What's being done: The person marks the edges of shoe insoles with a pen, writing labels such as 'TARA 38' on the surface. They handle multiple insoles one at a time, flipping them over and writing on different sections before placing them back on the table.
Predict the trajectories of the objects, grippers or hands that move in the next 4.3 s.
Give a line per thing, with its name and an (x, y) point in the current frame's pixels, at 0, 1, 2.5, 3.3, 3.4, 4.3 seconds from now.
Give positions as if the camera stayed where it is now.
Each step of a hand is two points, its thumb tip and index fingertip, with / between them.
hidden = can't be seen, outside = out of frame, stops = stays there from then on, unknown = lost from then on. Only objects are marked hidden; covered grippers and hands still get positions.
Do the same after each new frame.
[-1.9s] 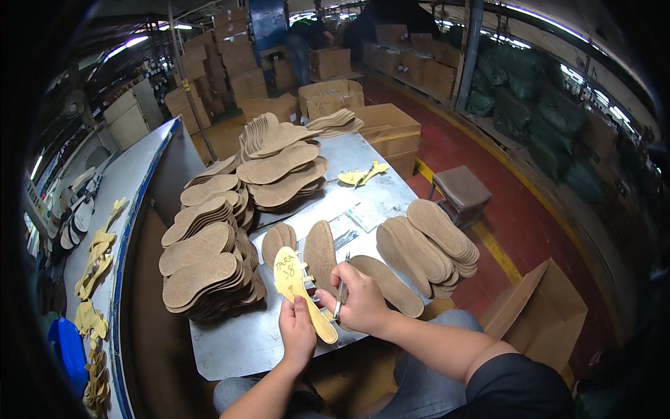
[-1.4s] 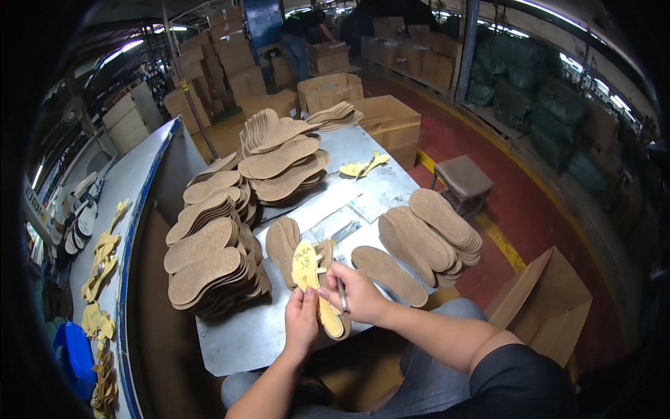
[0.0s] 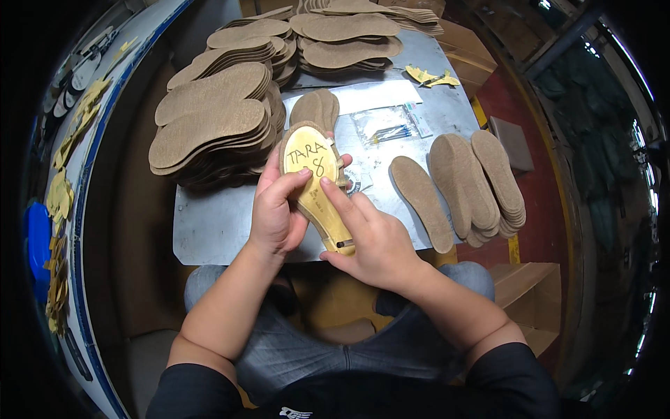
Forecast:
yellow insole template labeled TARA 38: (317, 189) (321, 182) (308, 175) (361, 223) (360, 222) (342, 208)
brown cork insole: (322, 188) (331, 184) (322, 174) (366, 220) (365, 219) (337, 202)
clear pen with black grip: (344, 243) (361, 229) (384, 202) (426, 187) (426, 187) (392, 230)
left hand: (308, 166)/(313, 132) (323, 175)/(316, 125) (301, 157)/(300, 118) (370, 233)/(377, 193) (371, 232)/(376, 192) (336, 222)/(351, 196)
right hand: (328, 259)/(327, 180) (332, 245)/(349, 163) (345, 225)/(343, 213) (387, 187)/(385, 183) (386, 189)/(384, 182) (360, 216)/(367, 204)

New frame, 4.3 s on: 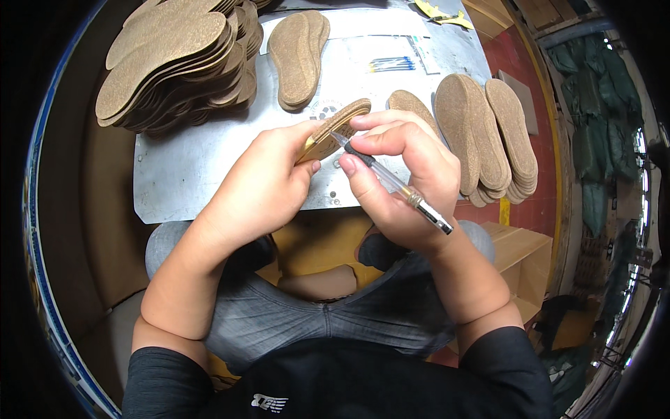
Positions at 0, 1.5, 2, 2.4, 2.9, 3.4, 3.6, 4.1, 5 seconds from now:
yellow insole template labeled TARA 38: (326, 147) (313, 165) (324, 154) (336, 162) stops
brown cork insole: (319, 139) (321, 149) (333, 154) (347, 163) stops
clear pen with black grip: (392, 181) (378, 195) (444, 154) (468, 139) (476, 150) (480, 145) (475, 146) (454, 166) (465, 155)
left hand: (316, 165)/(338, 132) (333, 182)/(343, 172) (337, 163)/(348, 121) (344, 174)/(362, 121) (343, 178)/(364, 124) (341, 178)/(364, 126) (334, 168)/(361, 124) (337, 165)/(360, 120) (340, 159)/(361, 115)
right hand: (348, 160)/(360, 144) (342, 174)/(349, 169) (402, 125)/(421, 110) (411, 130)/(420, 131) (420, 134)/(433, 137) (426, 129)/(437, 134) (423, 129)/(434, 135) (402, 144)/(420, 140) (408, 133)/(424, 130)

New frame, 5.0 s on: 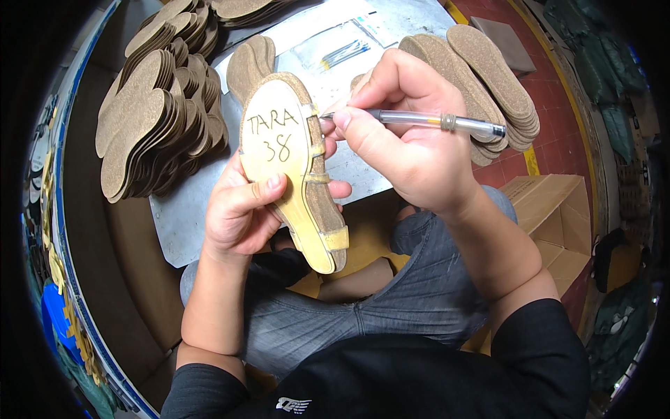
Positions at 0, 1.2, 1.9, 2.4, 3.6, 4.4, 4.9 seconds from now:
clear pen with black grip: (412, 119) (414, 117) (413, 115) (393, 124) (396, 132) (392, 140) (392, 137)
left hand: (282, 173)/(308, 120) (287, 182)/(311, 127) (284, 179)/(310, 129) (271, 158)/(299, 117) stops
right hand: (342, 122)/(354, 112) (341, 143)/(352, 136) (340, 136)/(358, 136) (321, 138)/(331, 130) (326, 130)/(342, 128) (321, 152)/(333, 143) (328, 153)/(337, 146)

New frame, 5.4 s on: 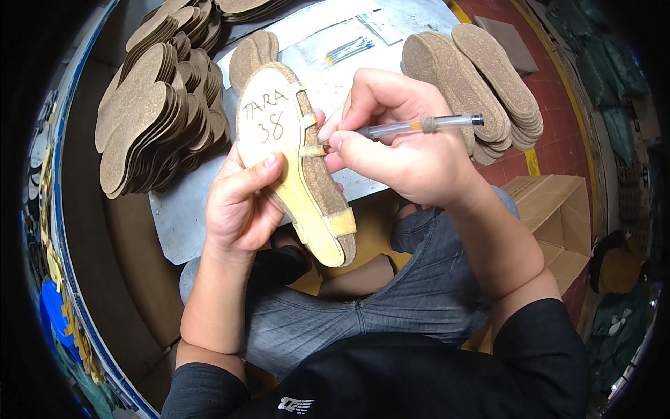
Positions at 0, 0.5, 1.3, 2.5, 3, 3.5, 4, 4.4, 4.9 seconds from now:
yellow insole template labeled TARA 38: (287, 166) (292, 174) (293, 175) (290, 174) (294, 175) stops
clear pen with black grip: (402, 128) (379, 156) (379, 163) (378, 157) (375, 158) (370, 161) (366, 166) (362, 166) (359, 168)
left hand: (277, 152)/(293, 103) (274, 144)/(294, 109) (274, 144)/(294, 112) (275, 145)/(296, 110) (281, 148)/(296, 114) (281, 148)/(294, 117) (281, 150)/(294, 119) (284, 152)/(296, 120) (281, 149)/(299, 127)
right hand: (333, 143)/(341, 135) (319, 158)/(329, 145) (324, 159)/(333, 150) (324, 155)/(335, 148) (323, 158)/(336, 152) (321, 162)/(334, 153) (322, 164)/(330, 156) stops

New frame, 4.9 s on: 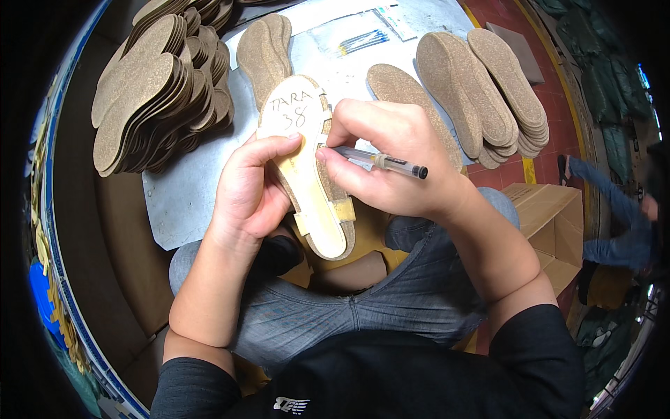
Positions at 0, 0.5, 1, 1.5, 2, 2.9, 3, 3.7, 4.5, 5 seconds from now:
yellow insole template labeled TARA 38: (303, 166) (303, 167) (304, 168) (304, 167) (297, 150) (302, 162) (302, 163) (315, 153) (321, 139) (324, 134)
brown cork insole: (313, 166) (313, 167) (314, 168) (315, 166) (312, 150) (318, 162) (318, 163) (326, 154) (308, 130) (307, 125)
clear pen with black grip: (372, 159) (369, 159) (368, 160) (371, 159) (411, 106) (401, 126) (401, 126) (423, 96) (426, 83) (422, 81)
left hand: (289, 134)/(308, 113) (290, 138)/(309, 116) (291, 139)/(311, 118) (292, 136)/(312, 116) (292, 123)/(316, 96) (289, 122)/(311, 97) (290, 122)/(311, 97) (322, 141)/(336, 107) (324, 158)/(328, 110) (319, 153)/(330, 129)
right hand: (330, 154)/(340, 146) (330, 156)/(340, 146) (331, 155)/(339, 147) (331, 154)/(338, 146) (347, 103)/(360, 109) (343, 124)/(353, 122) (343, 123)/(353, 121) (371, 68)/(359, 65) (366, 89)/(365, 65) (375, 75)/(371, 62)

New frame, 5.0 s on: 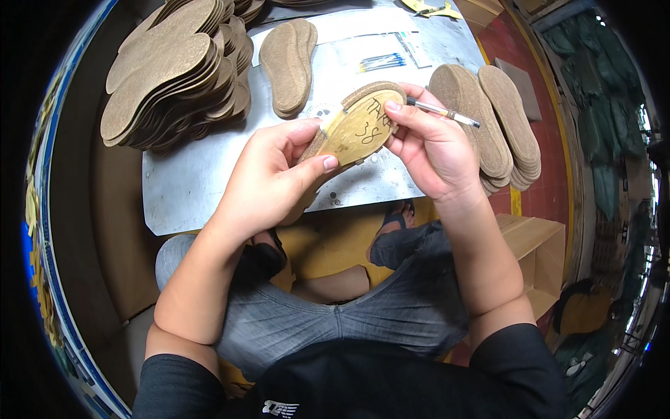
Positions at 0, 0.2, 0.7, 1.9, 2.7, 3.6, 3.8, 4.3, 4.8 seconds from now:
yellow insole template labeled TARA 38: (341, 145) (329, 144) (322, 145) (320, 151) (340, 167) (354, 96) (353, 97) (346, 94) (351, 127)
brown cork insole: (327, 133) (319, 136) (316, 144) (314, 148) (327, 152) (343, 76) (343, 76) (335, 77) (366, 106)
clear pen with black grip: (438, 110) (441, 104) (361, 177) (360, 184) (433, 116) (484, 104) (481, 103) (488, 102) (403, 158)
left hand: (335, 161)/(347, 140) (323, 160)/(325, 155) (320, 161)/(317, 165) (323, 164)/(324, 167) (336, 168)/(342, 165) (297, 113)/(301, 84) (298, 112)/(303, 86) (294, 110)/(297, 86) (323, 137)/(328, 106)
right hand: (398, 97)/(394, 84) (403, 91)/(397, 69) (335, 161)/(337, 149) (332, 168)/(337, 162) (397, 93)/(387, 86) (447, 78)/(447, 67) (444, 77)/(446, 68) (461, 72)/(475, 50) (367, 136)/(381, 124)

